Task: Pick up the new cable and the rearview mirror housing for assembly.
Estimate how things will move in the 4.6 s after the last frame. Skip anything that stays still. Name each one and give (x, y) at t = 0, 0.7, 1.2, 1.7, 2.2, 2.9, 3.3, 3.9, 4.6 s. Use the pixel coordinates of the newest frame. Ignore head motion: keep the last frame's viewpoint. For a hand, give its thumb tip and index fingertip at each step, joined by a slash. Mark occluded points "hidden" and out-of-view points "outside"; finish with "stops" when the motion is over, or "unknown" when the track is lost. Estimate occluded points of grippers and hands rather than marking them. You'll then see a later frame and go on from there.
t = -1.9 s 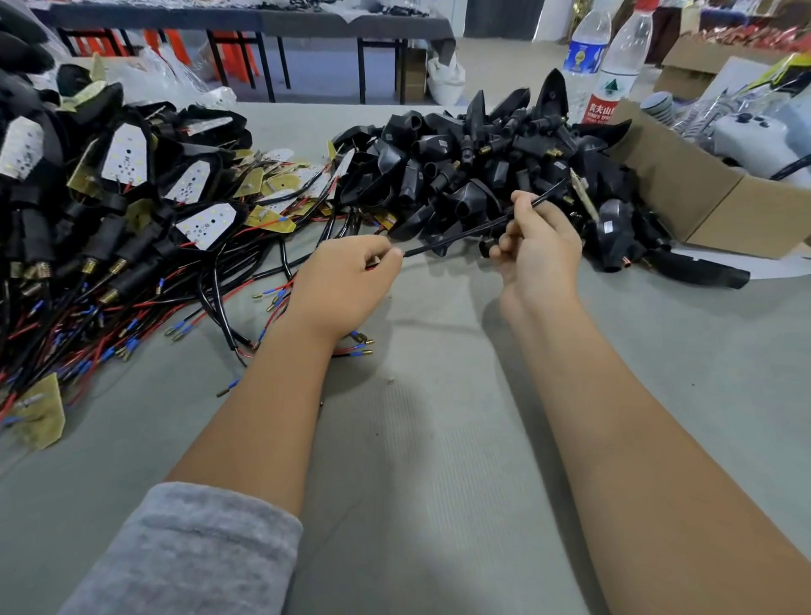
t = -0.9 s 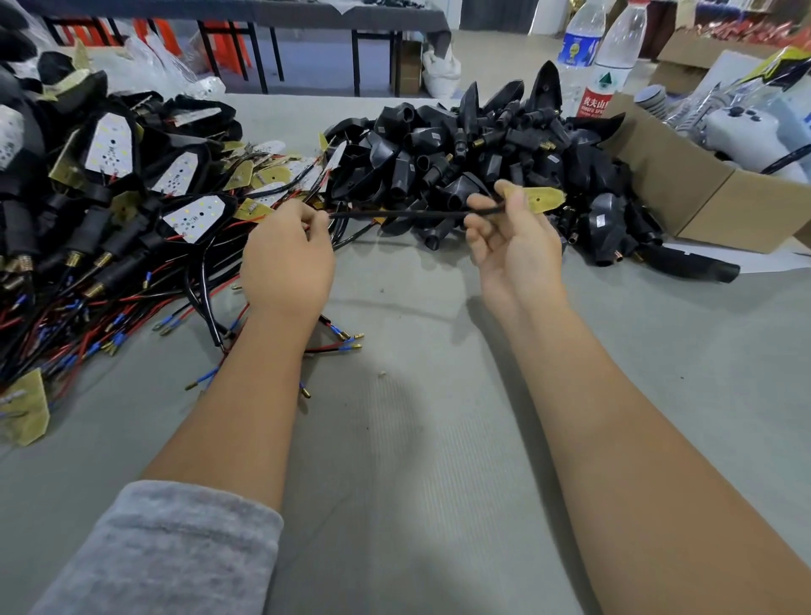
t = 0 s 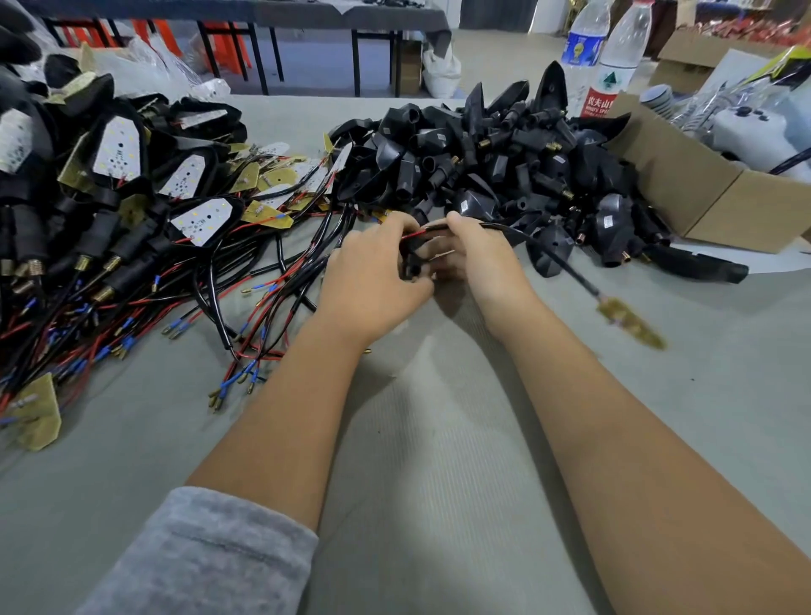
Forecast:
black cable with LED board: (532, 241) (554, 233) (543, 223) (567, 211) (571, 215) (544, 233) (521, 241) (398, 207) (348, 224)
black pointed mirror housing: (411, 259) (423, 251) (410, 252) (416, 254) (424, 236) (436, 203) (438, 212) (448, 208) (423, 224)
left hand: (424, 273)/(419, 232) (391, 245)/(403, 242) (410, 251)/(407, 251) (394, 269)/(398, 236) (402, 243)/(407, 219) (401, 225)/(369, 192) (379, 206)/(408, 204) (357, 192)/(381, 199) (370, 204)/(400, 206)
right hand: (448, 218)/(417, 237) (496, 206)/(463, 219) (423, 229)/(418, 229) (456, 224)/(453, 222) (466, 219)/(465, 216) (419, 231)/(416, 219) (414, 236)/(413, 231) (463, 214)/(438, 229) (438, 226)/(426, 238)

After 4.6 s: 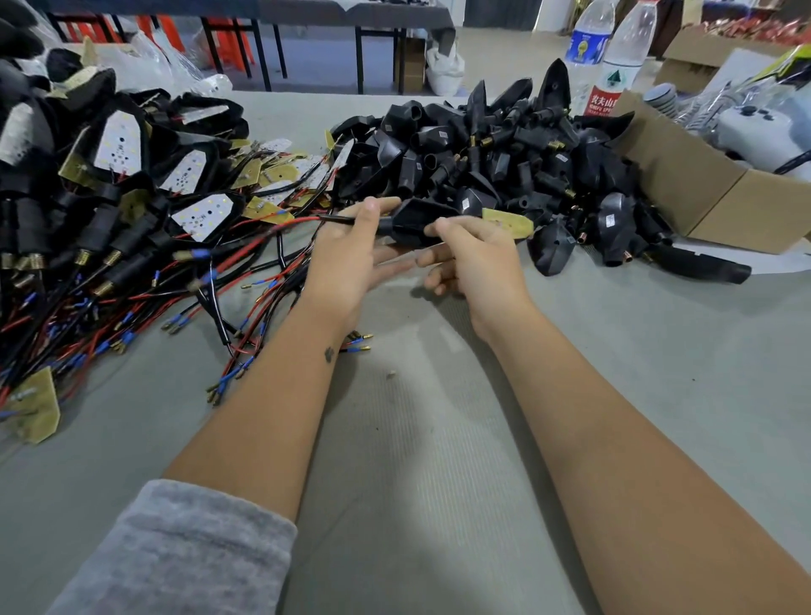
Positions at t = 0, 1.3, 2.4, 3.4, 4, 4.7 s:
black cable with LED board: (348, 221) (308, 207) (417, 215) (361, 257) (378, 309) (377, 313)
black pointed mirror housing: (424, 222) (419, 237) (432, 332) (464, 357) (474, 369) (465, 379)
left hand: (371, 201)/(401, 204) (367, 204)/(395, 219) (438, 250)/(432, 279) (300, 201)/(320, 198) (349, 214)/(369, 217) (357, 210)/(382, 212)
right hand: (439, 223)/(427, 236) (437, 232)/(430, 245) (422, 227)/(409, 241) (386, 276)/(390, 301) (621, 206)/(607, 195) (533, 259)/(533, 207)

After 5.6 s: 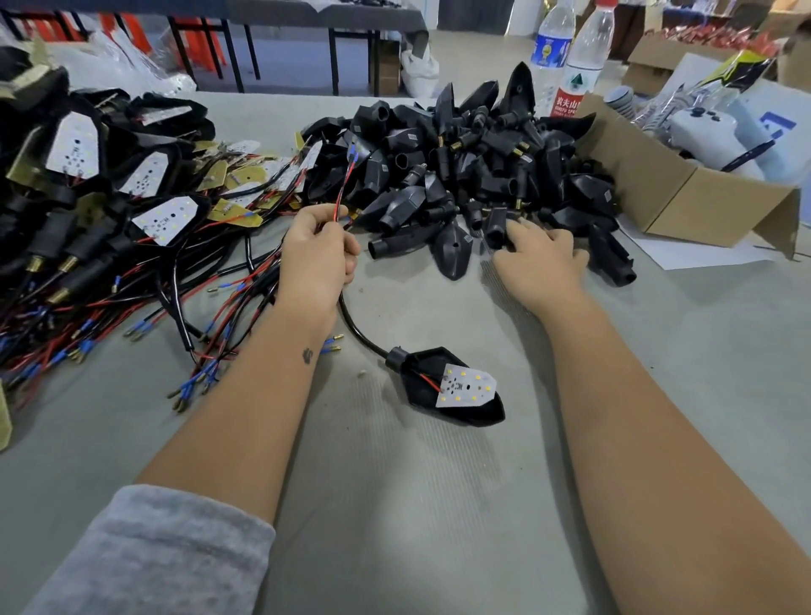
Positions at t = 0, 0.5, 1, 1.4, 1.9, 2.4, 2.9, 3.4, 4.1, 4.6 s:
black cable with LED board: (352, 326) (353, 333) (354, 338) (356, 347) (358, 351) (354, 343) (349, 337) (349, 338) (356, 350) (356, 338)
black pointed mirror housing: (450, 387) (457, 389) (462, 397) (461, 403) (462, 406) (460, 406) (465, 407) (462, 405) (467, 413) (466, 416)
black stalk with brass thread: hidden hidden (522, 199) (419, 216) (406, 220) (403, 223) (435, 215) (436, 217) (395, 233) (381, 230)
left hand: (330, 241)/(344, 214) (341, 226)/(358, 218) (347, 221)/(362, 219) (369, 222)/(373, 222) (374, 218)/(391, 233) (371, 218)/(375, 220) (371, 224)/(362, 234) (369, 220)/(369, 237) (358, 227)/(385, 227) (353, 212)/(361, 227)
right hand: (505, 255)/(492, 243) (509, 247)/(503, 226) (504, 210)/(520, 193) (415, 207)/(420, 215) (416, 212)/(424, 213) (411, 215)/(421, 216) (443, 215)/(442, 208) (444, 217)/(443, 208) (392, 234)/(401, 227) (428, 208)/(401, 212)

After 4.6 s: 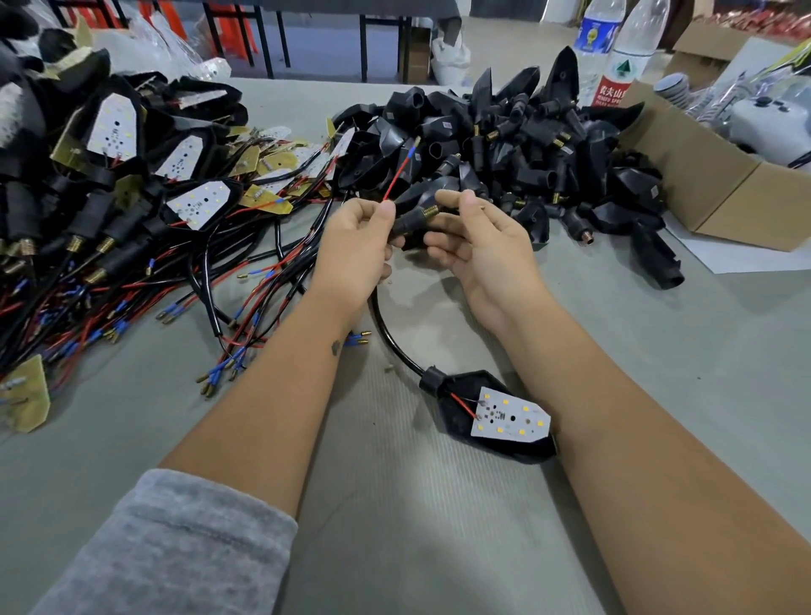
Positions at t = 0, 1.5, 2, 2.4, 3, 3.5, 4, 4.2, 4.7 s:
black cable with LED board: (383, 330) (415, 309) (431, 307) (430, 307) (421, 311) (425, 316) (433, 324) (441, 324) (434, 326)
black pointed mirror housing: (493, 416) (493, 432) (495, 437) (498, 437) (499, 439) (504, 446) (512, 462) stops
black stalk with brass thread: (413, 221) (436, 217) (443, 209) (444, 211) (437, 213) (444, 213) (453, 218) (447, 220) (446, 219)
left hand: (385, 201)/(393, 217) (343, 181)/(354, 171) (394, 218)/(412, 210) (394, 218)/(413, 212) (389, 214)/(389, 208) (401, 219)/(406, 214) (410, 222)/(414, 220) (415, 223)/(420, 226) (390, 217)/(398, 214)
right hand: (464, 199)/(435, 202) (462, 214)/(456, 200) (471, 211)/(467, 197) (471, 212)/(466, 199) (464, 213)/(457, 202) (466, 210)/(464, 198) (475, 215)/(467, 205) (469, 214)/(462, 206) (453, 225)/(466, 205)

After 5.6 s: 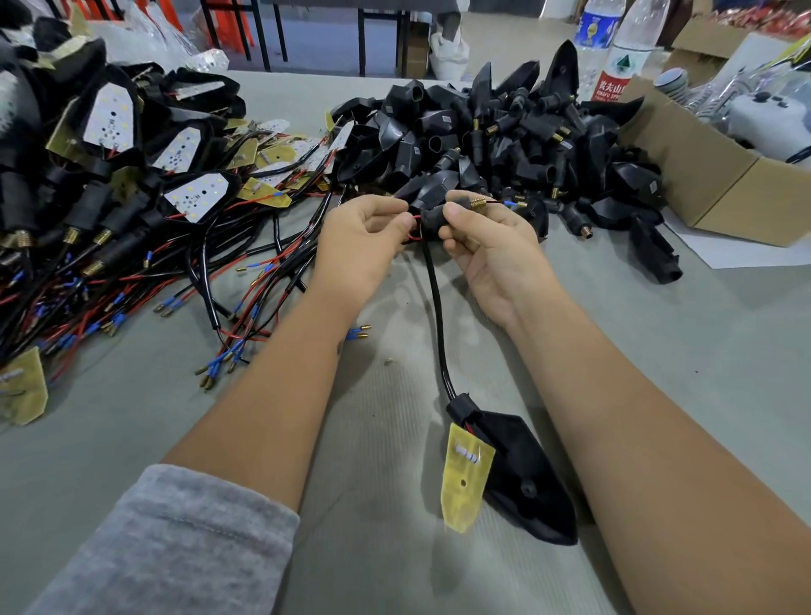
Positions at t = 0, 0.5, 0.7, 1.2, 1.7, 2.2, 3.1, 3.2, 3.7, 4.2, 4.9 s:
black cable with LED board: (438, 327) (438, 332) (433, 325) (430, 328) (427, 323) (379, 332) (373, 327) (376, 330) (430, 220) (452, 218) (471, 208)
black pointed mirror housing: (516, 473) (523, 484) (519, 483) (521, 483) (512, 482) (449, 419) (451, 414) (450, 416) (395, 350) (392, 326) (396, 264)
black stalk with brass thread: (444, 216) (443, 215) (448, 212) (447, 214) (464, 209) (463, 207) (435, 220) (426, 224) (501, 199) (492, 202) (498, 199)
left hand: (405, 219)/(411, 207) (413, 213)/(423, 211) (407, 216)/(419, 219) (420, 216)/(429, 215) (437, 226)/(444, 227) (413, 218)/(425, 209) (378, 166)/(427, 195) (388, 170)/(429, 201) (428, 227)/(450, 245) (429, 229)/(442, 264) (412, 218)/(426, 224)
right hand: (443, 212)/(447, 199) (446, 208)/(446, 205) (455, 203)/(457, 200) (450, 206)/(454, 203) (462, 195)/(464, 197) (444, 213)/(448, 199) (410, 216)/(418, 235) (399, 232)/(408, 248) (492, 179)/(488, 197) (482, 178)/(480, 201) (485, 177)/(476, 198)

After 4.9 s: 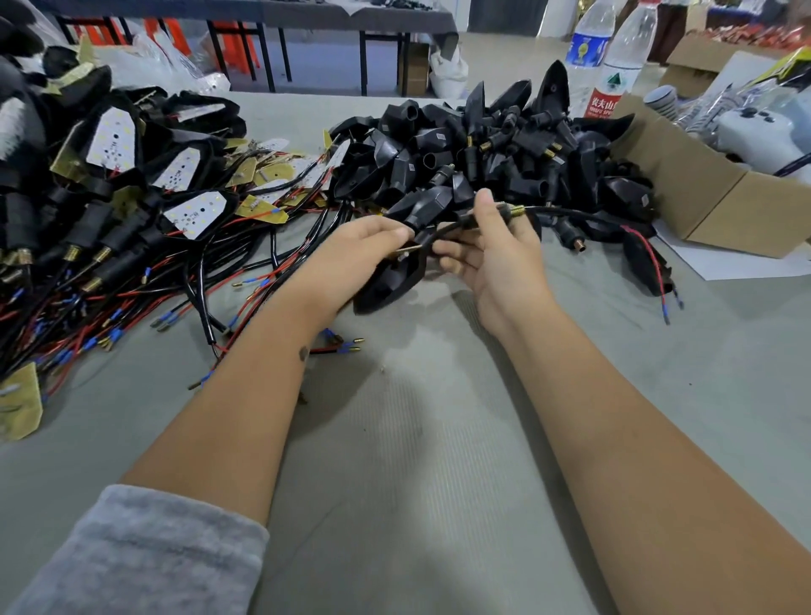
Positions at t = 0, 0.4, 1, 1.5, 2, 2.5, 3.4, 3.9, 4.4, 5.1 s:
black cable with LED board: (463, 223) (488, 218) (528, 208) (509, 210) (438, 221) (103, 282) (80, 282) stops
black pointed mirror housing: (390, 279) (405, 263) (400, 238) (350, 217) (303, 183) (12, 54) (58, 99) stops
black stalk with brass thread: (489, 214) (502, 217) (482, 217) (442, 215) (372, 223) (22, 162) (73, 198) stops
second black cable with LED board: hidden hidden hidden hidden hidden hidden (304, 219) (313, 215) (384, 221) (416, 209)
left hand: (405, 234)/(418, 240) (425, 262)/(423, 228) (405, 242)/(403, 208) (360, 215)/(351, 199) (287, 172)/(300, 183) (16, 40)/(6, 83) (334, 228)/(341, 195) (290, 197)/(319, 166) (383, 235)/(416, 192) (359, 210)/(344, 253)
right hand: (475, 193)/(468, 214) (499, 190)/(486, 210) (457, 204)/(456, 216) (492, 204)/(477, 208) (433, 211)/(409, 214) (61, 241)/(6, 208) (378, 261)/(363, 263) (381, 247)/(366, 249) (411, 206)/(403, 207) (458, 190)/(436, 188)

